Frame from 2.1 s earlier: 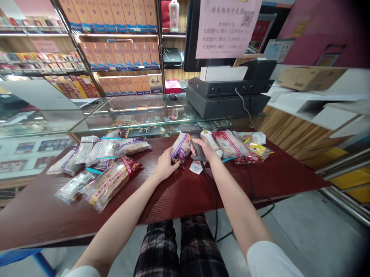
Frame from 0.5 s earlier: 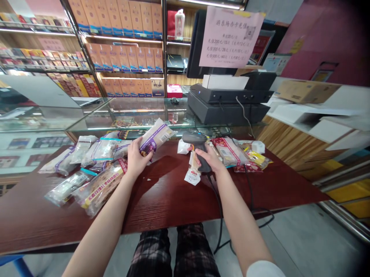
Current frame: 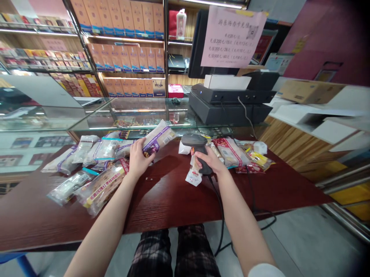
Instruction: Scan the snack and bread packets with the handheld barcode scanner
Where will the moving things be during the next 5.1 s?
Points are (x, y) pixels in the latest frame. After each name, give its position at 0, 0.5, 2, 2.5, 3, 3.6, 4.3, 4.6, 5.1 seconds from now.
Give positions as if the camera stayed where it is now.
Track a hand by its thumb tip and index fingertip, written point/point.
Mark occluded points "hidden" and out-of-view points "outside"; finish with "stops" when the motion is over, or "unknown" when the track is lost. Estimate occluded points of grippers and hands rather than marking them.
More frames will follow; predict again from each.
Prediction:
gray handheld barcode scanner: (198, 148) (201, 148) (224, 148) (210, 150) (209, 149) (209, 147) (205, 149) stops
purple and white bread packet: (157, 138) (125, 137) (118, 144) stops
triangular sandwich in white wrapper: (184, 147) (184, 147) (187, 145) (175, 145) (172, 142) (167, 138) (166, 140) (166, 140) (161, 137)
left hand: (153, 152)/(147, 139) (131, 148)/(117, 136) (194, 155)/(186, 142) (176, 152)/(173, 146) unknown
right hand: (196, 152)/(193, 154) (198, 150)/(196, 152) (222, 146)/(219, 146) (206, 148)/(203, 150) (206, 146)/(203, 146) (208, 143)/(202, 146) (202, 146)/(197, 148) stops

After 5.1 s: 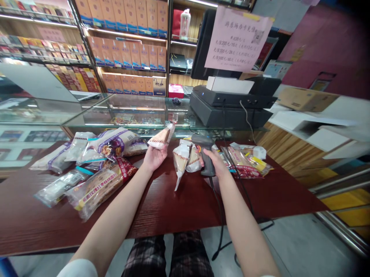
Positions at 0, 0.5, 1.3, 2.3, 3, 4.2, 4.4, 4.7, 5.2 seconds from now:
gray handheld barcode scanner: (206, 152) (206, 152) (200, 152) (194, 154) (196, 154) (201, 153) (202, 153) stops
triangular sandwich in white wrapper: (161, 138) (163, 140) (162, 138) (164, 138) (163, 137) (150, 156) (148, 155) (144, 152) (135, 154)
left hand: (156, 141)/(164, 139) (156, 141)/(164, 140) (157, 142)/(165, 140) (157, 143)/(165, 142) (158, 141)/(158, 139) (155, 163)/(156, 152) (163, 158)/(165, 150) (149, 155)/(152, 148) (138, 160)/(142, 150)
right hand: (203, 149)/(197, 149) (202, 148)/(197, 151) (197, 150)/(192, 152) (191, 155)/(190, 157) (193, 154)/(191, 156) (199, 151)/(195, 152) (200, 150)/(196, 151) (200, 151)/(196, 151) (202, 149)/(199, 150)

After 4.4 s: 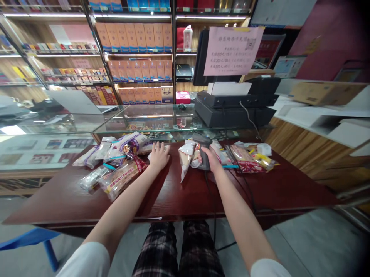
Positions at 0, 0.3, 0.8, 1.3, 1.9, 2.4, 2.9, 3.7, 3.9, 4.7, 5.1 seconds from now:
gray handheld barcode scanner: (203, 149) (204, 149) (206, 149) (216, 147) (207, 150) (203, 150) (203, 151) (203, 150) (203, 150) (193, 152) (191, 155)
triangular sandwich in white wrapper: (158, 152) (156, 150) (150, 152) stops
triangular sandwich in white wrapper: (186, 157) (186, 157) (186, 157) (187, 156) (172, 151) (170, 149) (169, 150) (162, 146) (164, 149) (162, 142) (162, 142)
left hand: (171, 155)/(172, 149) (159, 154)/(161, 148) (150, 157)/(153, 150) (184, 160)/(179, 151) (169, 155)/(171, 150) (164, 146)/(173, 145) (166, 149)/(174, 145) (156, 142)/(166, 145) (159, 144)/(168, 145) (161, 144)/(161, 145) (161, 145)/(160, 148)
right hand: (201, 147)/(198, 148) (201, 147)/(198, 148) (203, 146)/(201, 147) (215, 143)/(212, 144) (204, 148)/(202, 149) (201, 149)/(198, 149) (201, 149)/(198, 152) (201, 149)/(198, 149) (201, 148)/(197, 150) (191, 154)/(189, 154) (188, 157)/(187, 158)

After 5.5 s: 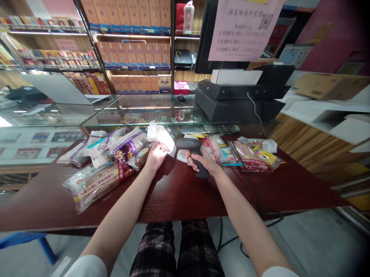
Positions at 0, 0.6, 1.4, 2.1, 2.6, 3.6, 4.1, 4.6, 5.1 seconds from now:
gray handheld barcode scanner: (194, 152) (200, 149) (205, 148) (214, 146) (214, 147) (207, 148) (197, 151) stops
triangular sandwich in white wrapper: (161, 138) (146, 120) (123, 130) (111, 136) stops
triangular sandwich in white wrapper: (182, 155) (182, 155) (182, 155) (182, 155) (186, 149) (179, 147) (169, 142) (170, 143) (169, 138)
left hand: (159, 142)/(159, 143) (139, 133)/(134, 125) (126, 137)/(124, 131) (167, 145)/(166, 139) (180, 159)/(182, 151) (177, 157)/(169, 149) (165, 152)/(163, 139) (165, 151)/(164, 141) (165, 150)/(162, 137)
right hand: (191, 155)/(189, 156) (197, 150)/(194, 152) (201, 146)/(201, 148) (210, 142)/(211, 143) (211, 142)/(210, 144) (202, 147)/(201, 147) (193, 153)/(191, 153) (190, 153)/(192, 154) (195, 151)/(191, 152)

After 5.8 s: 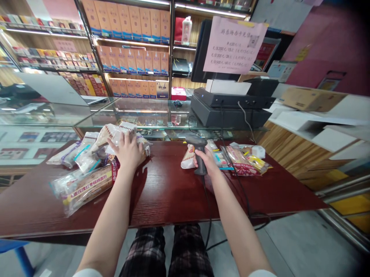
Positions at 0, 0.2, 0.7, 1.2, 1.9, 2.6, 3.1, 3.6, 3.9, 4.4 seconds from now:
gray handheld barcode scanner: (199, 151) (205, 149) (217, 146) (227, 145) (211, 153) (206, 151) (201, 153) (197, 154) (197, 154) (204, 156)
triangular sandwich in white wrapper: (127, 131) (118, 135) (114, 135) (117, 135) stops
triangular sandwich in white wrapper: (189, 158) (189, 158) (189, 158) (189, 158) (183, 157) (171, 144) (170, 141) (171, 142) (170, 142) (143, 131)
left hand: (139, 144)/(137, 134) (139, 146)/(130, 135) (141, 145)/(133, 135) (187, 171)/(191, 161) (180, 161)/(174, 157) (164, 147)/(166, 146) (163, 147)/(164, 143) (165, 149)/(165, 144) (164, 150)/(164, 144) (149, 143)/(143, 131)
right hand: (195, 150)/(193, 151) (202, 146)/(199, 148) (212, 146)/(213, 146) (222, 147)/(222, 148) (208, 151)/(209, 151) (203, 149)/(202, 148) (198, 152)/(196, 154) (194, 155)/(192, 158) (195, 155)/(192, 158) (201, 155)/(200, 156)

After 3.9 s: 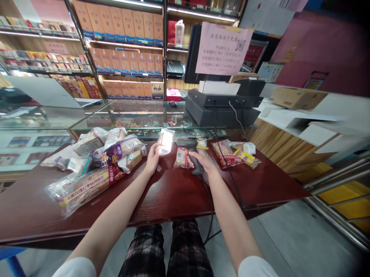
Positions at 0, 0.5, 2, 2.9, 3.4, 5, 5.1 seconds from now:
gray handheld barcode scanner: (191, 152) (198, 154) (209, 166) (209, 167) (209, 170) (195, 159) (196, 159)
triangular sandwich in white wrapper: (165, 141) (139, 130) (122, 134) stops
red and clear bread packet: (183, 158) (183, 158) (183, 158) (181, 149) (181, 152) (168, 149) (165, 146)
left hand: (160, 149)/(160, 143) (145, 143)/(139, 131) (142, 143)/(143, 136) (176, 158)/(173, 152) (174, 155)/(167, 145) (162, 149)/(159, 146) (159, 148)/(156, 144)
right hand: (189, 153)/(186, 156) (195, 152)/(194, 154) (208, 164)/(204, 166) (208, 167)/(206, 166) (209, 171)/(204, 169) (193, 157)/(191, 157) (194, 157)/(191, 156)

